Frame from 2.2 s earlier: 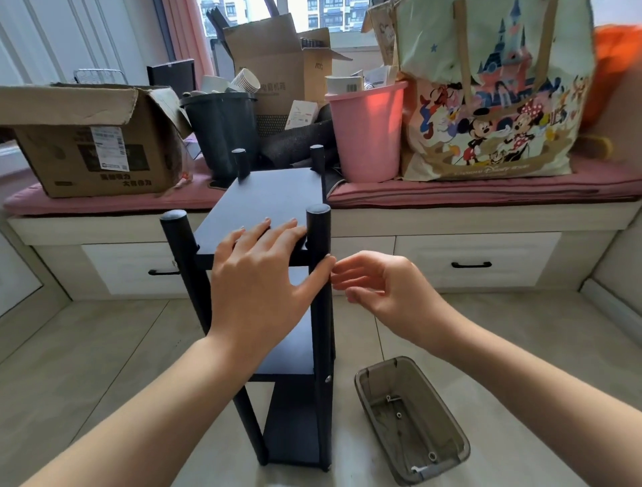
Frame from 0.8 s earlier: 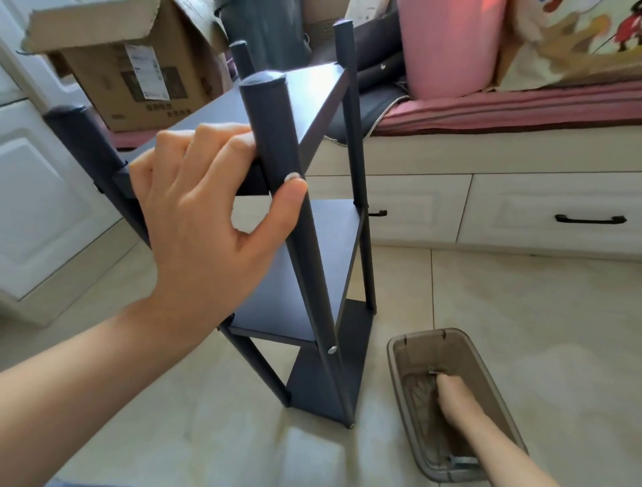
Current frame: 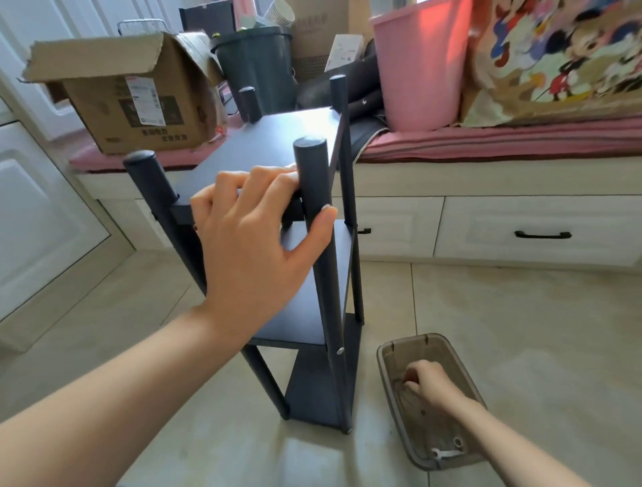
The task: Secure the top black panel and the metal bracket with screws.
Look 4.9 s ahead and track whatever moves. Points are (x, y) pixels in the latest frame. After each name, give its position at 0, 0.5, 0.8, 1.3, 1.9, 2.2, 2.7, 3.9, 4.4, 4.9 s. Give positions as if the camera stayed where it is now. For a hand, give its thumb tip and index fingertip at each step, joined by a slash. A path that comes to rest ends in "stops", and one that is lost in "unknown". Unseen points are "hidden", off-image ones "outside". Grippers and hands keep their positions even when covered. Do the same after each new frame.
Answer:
black three-tier shelf rack: (301, 296) (298, 305) (288, 308) (240, 283) (200, 315) (195, 333) (210, 347) (225, 348) (230, 346) (237, 348)
left hand: (324, 197)/(303, 191) (323, 202)/(308, 186) (287, 190)/(276, 171) (129, 179)/(108, 153) outside outside (22, 429)/(23, 423) (56, 447)/(67, 400) (61, 447)/(93, 403) (64, 447)/(93, 396)
right hand: (407, 385)/(404, 383) (344, 263)/(329, 280) (314, 253)/(307, 270) (237, 236)/(225, 254) (113, 291)/(119, 298) (85, 349)/(92, 356) (99, 379)/(105, 383) (124, 396)/(129, 397) (119, 403)/(127, 411) (112, 415)/(111, 418)

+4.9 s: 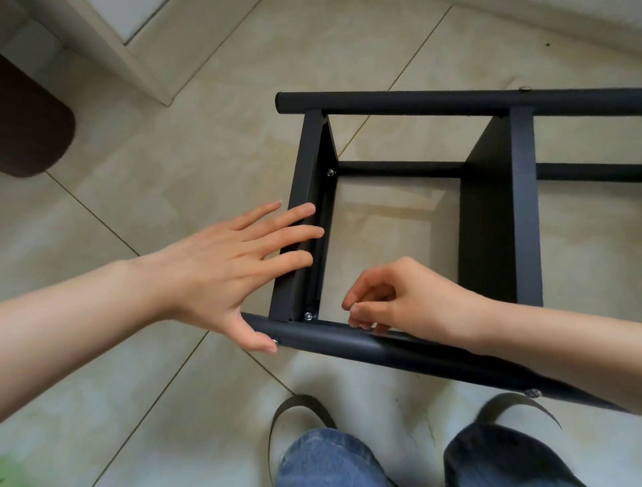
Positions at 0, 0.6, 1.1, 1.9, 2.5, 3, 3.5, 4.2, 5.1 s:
black three-tier shelf rack: (497, 226) (490, 222) stops
left hand: (284, 339)/(306, 250) (281, 343)/(300, 265) stops
right hand: (351, 309)/(346, 311) (304, 305)/(301, 304) (285, 310)/(287, 313) (282, 310)/(285, 319) (286, 313)/(283, 316) (288, 312)/(285, 316) (289, 314)/(289, 318) stops

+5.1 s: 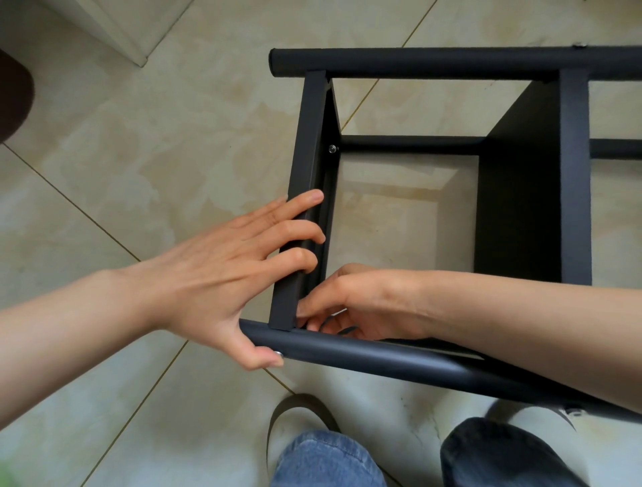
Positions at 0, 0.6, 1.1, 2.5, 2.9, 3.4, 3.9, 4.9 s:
black three-tier shelf rack: (530, 213) (530, 212) (529, 213) (529, 212) (530, 212) (544, 227) (560, 259) outside
left hand: (288, 353)/(307, 263) (285, 356)/(305, 266) (287, 355)/(304, 265) (287, 355)/(308, 266) (288, 354)/(307, 266) (290, 353)/(332, 253) (279, 349)/(251, 282) (266, 258)/(205, 230)
right hand: (289, 316)/(292, 327) (286, 319)/(286, 325) (284, 317)/(291, 325) (293, 317)/(297, 319) (290, 314)/(293, 322) (314, 318)/(308, 325) (414, 369)/(391, 337) (488, 406)/(408, 336)

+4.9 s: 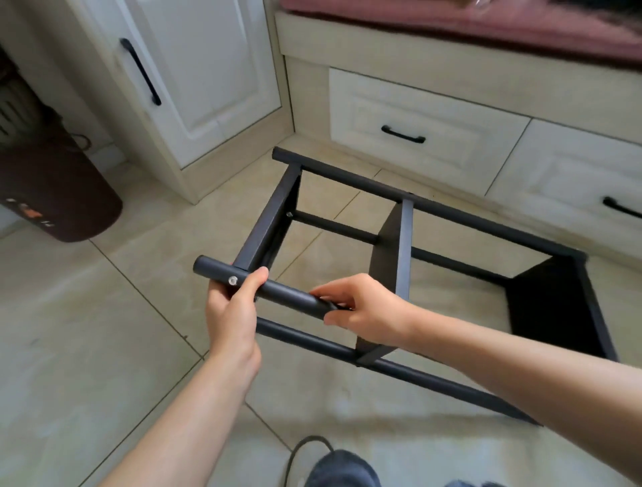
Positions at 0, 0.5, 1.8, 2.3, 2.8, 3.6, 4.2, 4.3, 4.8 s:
black three-tier shelf rack: (391, 281) (433, 242) (627, 265) (570, 275) (557, 252) (554, 276) (639, 273) outside outside
left hand: (263, 266)/(243, 260) (370, 78)/(328, 46) unknown
right hand: (328, 316)/(306, 296) (424, 235)/(392, 188) outside outside outside outside unknown

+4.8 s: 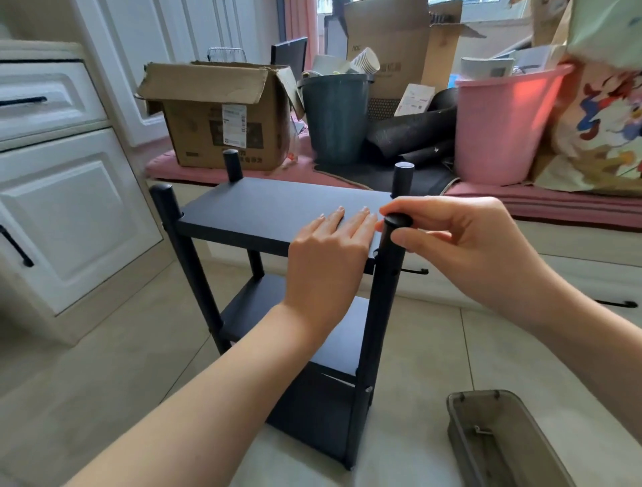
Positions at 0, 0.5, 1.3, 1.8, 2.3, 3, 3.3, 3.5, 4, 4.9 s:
black three-tier shelf rack: (301, 326) (299, 329) (298, 328) (306, 323) (320, 328) stops
translucent gray plastic bin: (502, 442) (502, 442) (502, 442) (502, 442) (502, 442) (463, 444) (449, 441) stops
long silver screw: (483, 431) (483, 431) (483, 431) (483, 431) (483, 431) hidden hidden hidden hidden (448, 304)
left hand: (356, 242)/(357, 221) (354, 249)/(363, 223) (359, 246)/(363, 225) (375, 243)/(383, 219) (387, 238)/(399, 231) (380, 245)/(402, 238) (385, 239)/(401, 233) (383, 239)/(403, 240) (383, 242)/(398, 235) (380, 266)/(402, 229)
right hand: (393, 235)/(384, 209) (392, 237)/(377, 219) (391, 235)/(379, 222) (468, 259)/(460, 248) (480, 417)/(483, 424) (410, 412)/(407, 406) (429, 422)/(427, 421) (431, 417)/(425, 420) (424, 422)/(417, 413) (461, 307)/(472, 309)

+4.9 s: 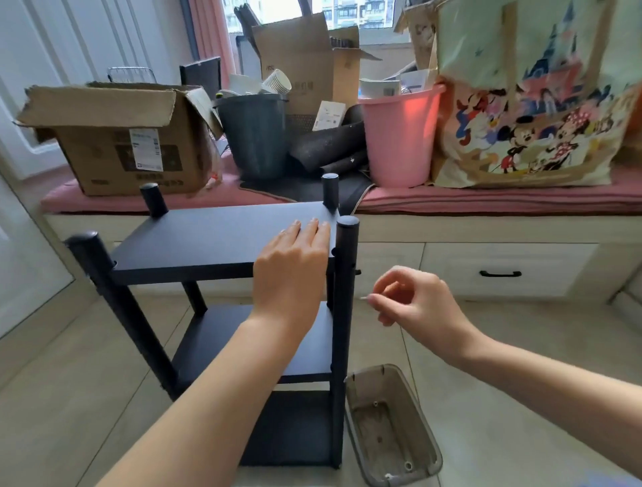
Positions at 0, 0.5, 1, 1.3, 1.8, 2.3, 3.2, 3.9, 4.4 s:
black three-tier shelf rack: (256, 341) (257, 343) (244, 350) (244, 350) (238, 353) (238, 354) stops
long silver screw: (365, 298) (360, 280) (357, 276) (359, 278) (360, 277) (360, 276) (356, 276) stops
left hand: (295, 274)/(312, 238) (310, 276)/(315, 247) (324, 277)/(323, 270) (333, 302)/(331, 294) (350, 276)/(353, 270) (347, 273)/(352, 272) (346, 279)/(346, 272) (347, 284)/(349, 278) (316, 272)/(315, 252)
right hand: (368, 300)/(376, 300) (368, 289)/(375, 287) (368, 284)/(373, 279) (370, 286)/(375, 282) (375, 284)/(380, 279) (372, 283)/(376, 279) (357, 284)/(367, 276) stops

